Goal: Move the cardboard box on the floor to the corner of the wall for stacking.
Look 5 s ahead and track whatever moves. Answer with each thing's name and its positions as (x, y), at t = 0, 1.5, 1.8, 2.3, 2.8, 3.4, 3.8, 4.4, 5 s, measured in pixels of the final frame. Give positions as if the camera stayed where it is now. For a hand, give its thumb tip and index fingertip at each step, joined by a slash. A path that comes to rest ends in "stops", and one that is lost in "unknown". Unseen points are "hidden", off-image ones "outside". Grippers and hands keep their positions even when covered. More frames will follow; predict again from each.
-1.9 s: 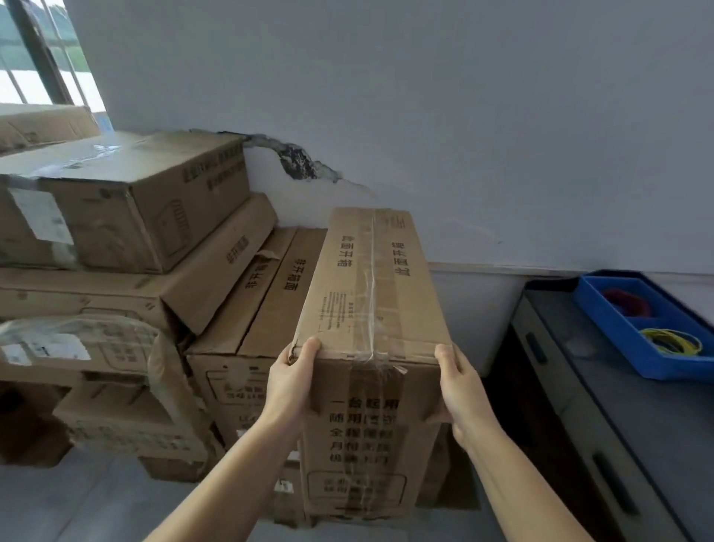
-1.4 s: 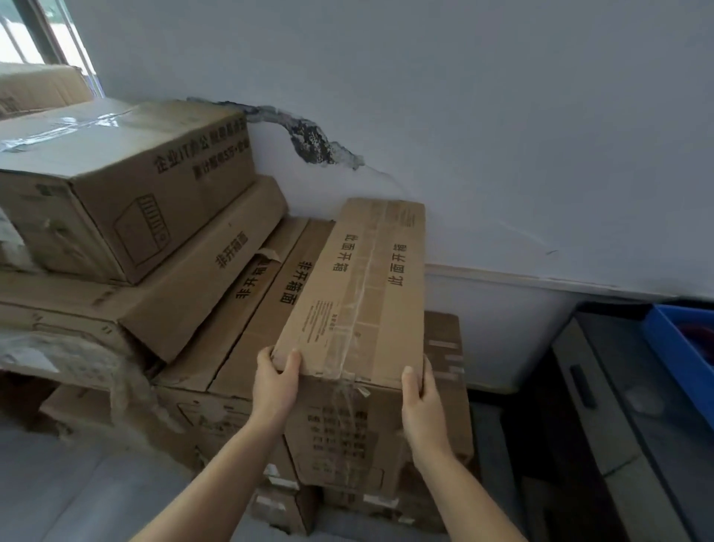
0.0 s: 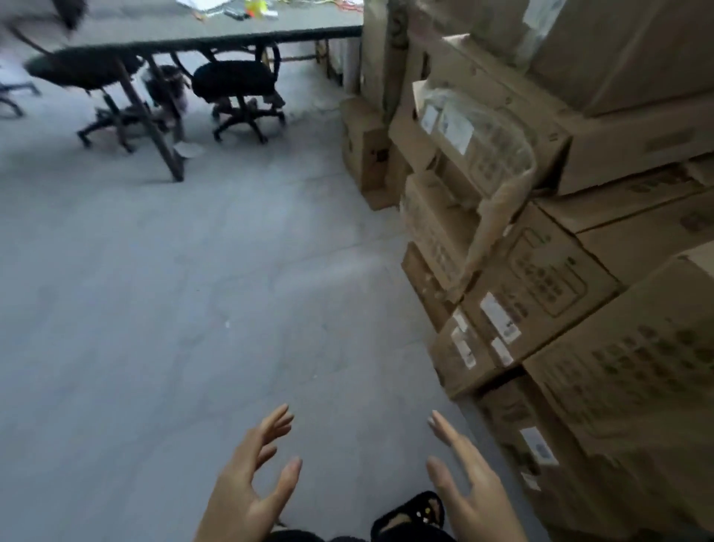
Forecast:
left hand: (300, 472)/(296, 410) outside outside unknown
right hand: (436, 466)/(427, 408) outside outside outside unknown

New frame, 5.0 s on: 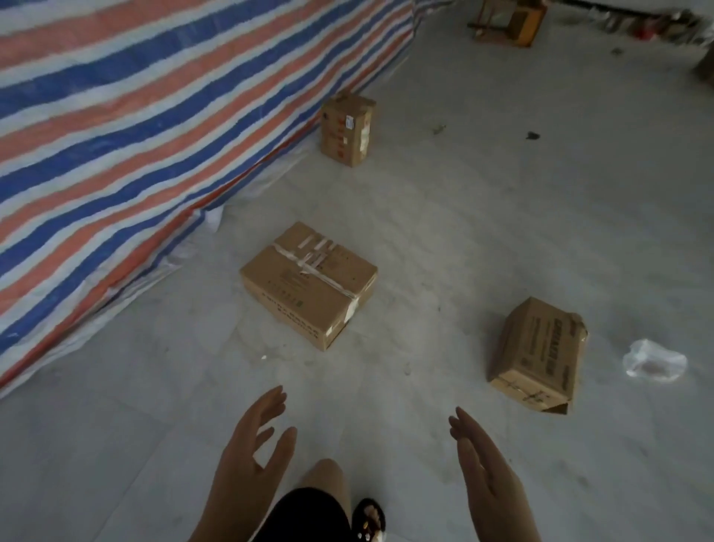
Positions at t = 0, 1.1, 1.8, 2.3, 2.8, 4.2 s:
wide flat cardboard box with white tape: (310, 283) (310, 283) (311, 266) (311, 236) (324, 264) hidden
left hand: (299, 427)/(288, 392) (321, 281)/(307, 285) (301, 300)/(299, 301) (288, 259)/(286, 265) (378, 304)/(366, 313) unknown
right hand: (459, 445)/(453, 411) (374, 235)/(373, 236) (356, 239)/(355, 243) (352, 181)/(348, 185) (351, 167)/(344, 174) unknown

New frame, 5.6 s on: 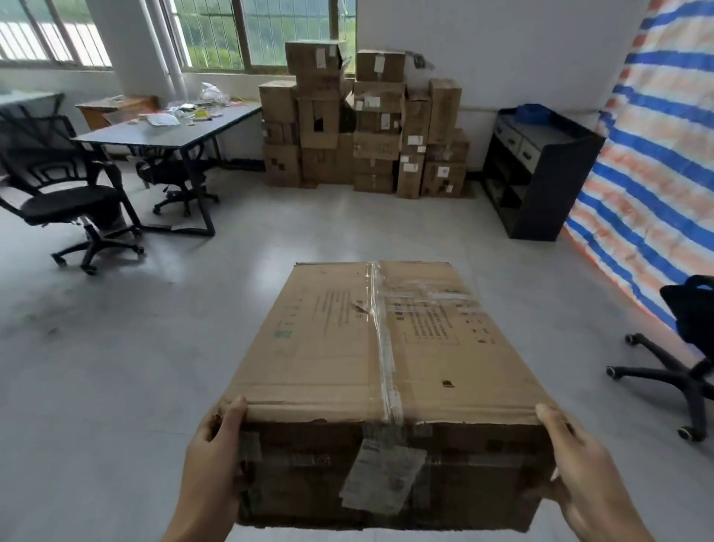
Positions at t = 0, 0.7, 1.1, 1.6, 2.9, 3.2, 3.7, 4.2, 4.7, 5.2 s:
wide flat cardboard box with white tape: (385, 391) (361, 267) (357, 225) (312, 189) (262, 110) (269, 104) (286, 104) (296, 101) stops
left hand: (240, 392)/(250, 394) (273, 177)/(278, 183) (295, 146)/(297, 151) (256, 117)/(259, 121) (218, 65)/(219, 68) (224, 59)/(225, 61) (240, 62)/(241, 63) (247, 58)/(247, 62) (248, 63)/(243, 60) (266, 87)/(271, 83)
right hand: (538, 397)/(530, 399) (411, 189)/(412, 195) (395, 143)/(395, 148) (337, 114)/(339, 118) (270, 62)/(275, 66) (272, 62)/(273, 61) (274, 64)/(282, 59) (275, 72)/(274, 58) (271, 71)/(273, 61) (268, 84)/(277, 86)

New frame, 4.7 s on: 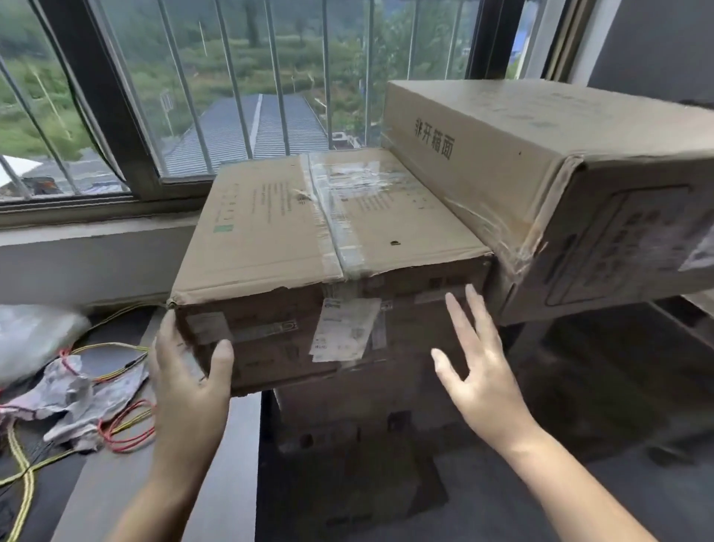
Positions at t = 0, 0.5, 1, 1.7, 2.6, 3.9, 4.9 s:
left hand: (231, 336)/(181, 306) outside outside unknown
right hand: (430, 353)/(443, 292) outside unknown

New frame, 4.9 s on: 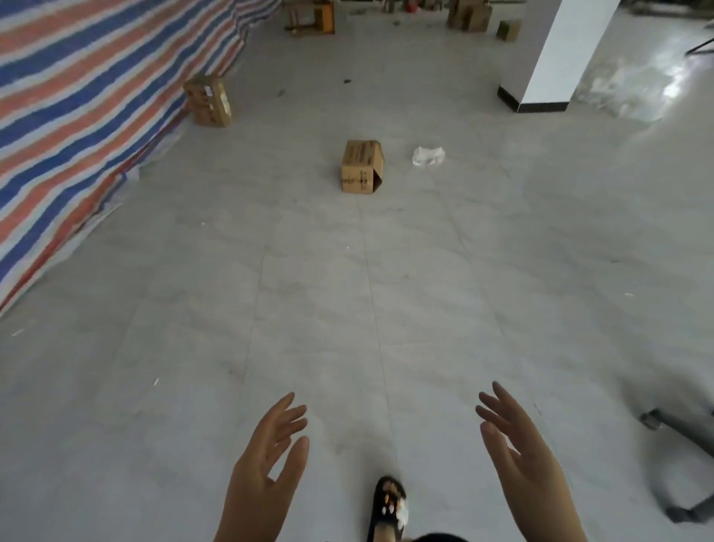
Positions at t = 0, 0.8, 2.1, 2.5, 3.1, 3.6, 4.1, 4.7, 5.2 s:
small GREENER cardboard box: (361, 167) (361, 167) (361, 167) (361, 167) (361, 142) (321, 72) (263, 63) (219, 113) (124, 168)
left hand: (306, 450)/(303, 400) (359, 123)/(355, 111) (355, 78)/(352, 75) (346, 146)/(339, 148) (348, 127)/(347, 128) (322, 54)/(318, 54) (291, 47)/(284, 45) (264, 86)/(259, 88) (185, 132)/(181, 146)
right hand: (482, 431)/(488, 385) (428, 136)/(428, 121) (389, 81)/(390, 81) (374, 147)/(379, 149) (375, 128)/(372, 125) (348, 51)/(344, 49) (297, 36)/(288, 37) (227, 76)/(214, 87) (102, 116)/(81, 140)

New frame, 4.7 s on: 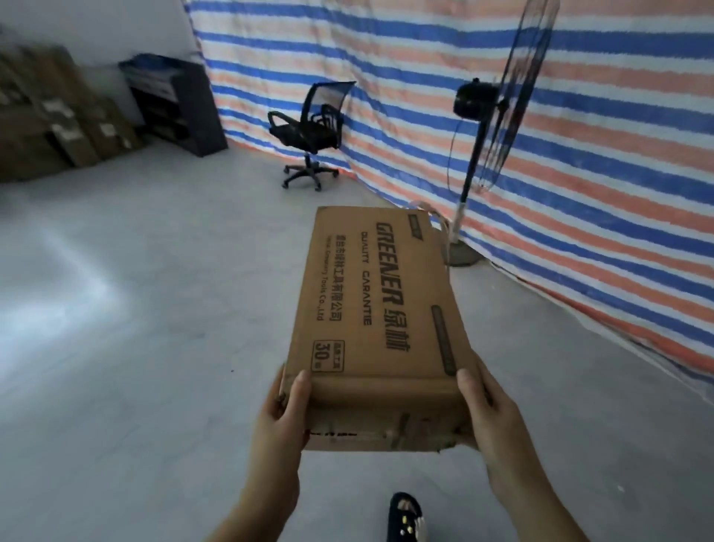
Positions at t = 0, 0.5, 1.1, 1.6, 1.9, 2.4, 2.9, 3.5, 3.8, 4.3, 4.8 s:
small GREENER cardboard box: (379, 326) (281, 207) (173, 144) (129, 118) (107, 101) (56, 76) (35, 65) (1, 52) outside outside outside
left hand: (303, 368)/(306, 355) (237, 221)/(234, 221) (132, 145)/(133, 143) (97, 114)/(100, 114) (76, 96)/(78, 97) (26, 71)/(28, 71) (6, 61)/(10, 63) outside outside outside outside
right hand: (459, 365)/(463, 347) (329, 189)/(331, 189) (209, 132)/(211, 134) (158, 105)/(158, 108) (130, 87)/(133, 93) (81, 69)/(81, 69) (55, 59)/(56, 60) (20, 47)/(22, 50) (13, 35)/(17, 36) (8, 13)/(12, 13) (3, 9)/(5, 11)

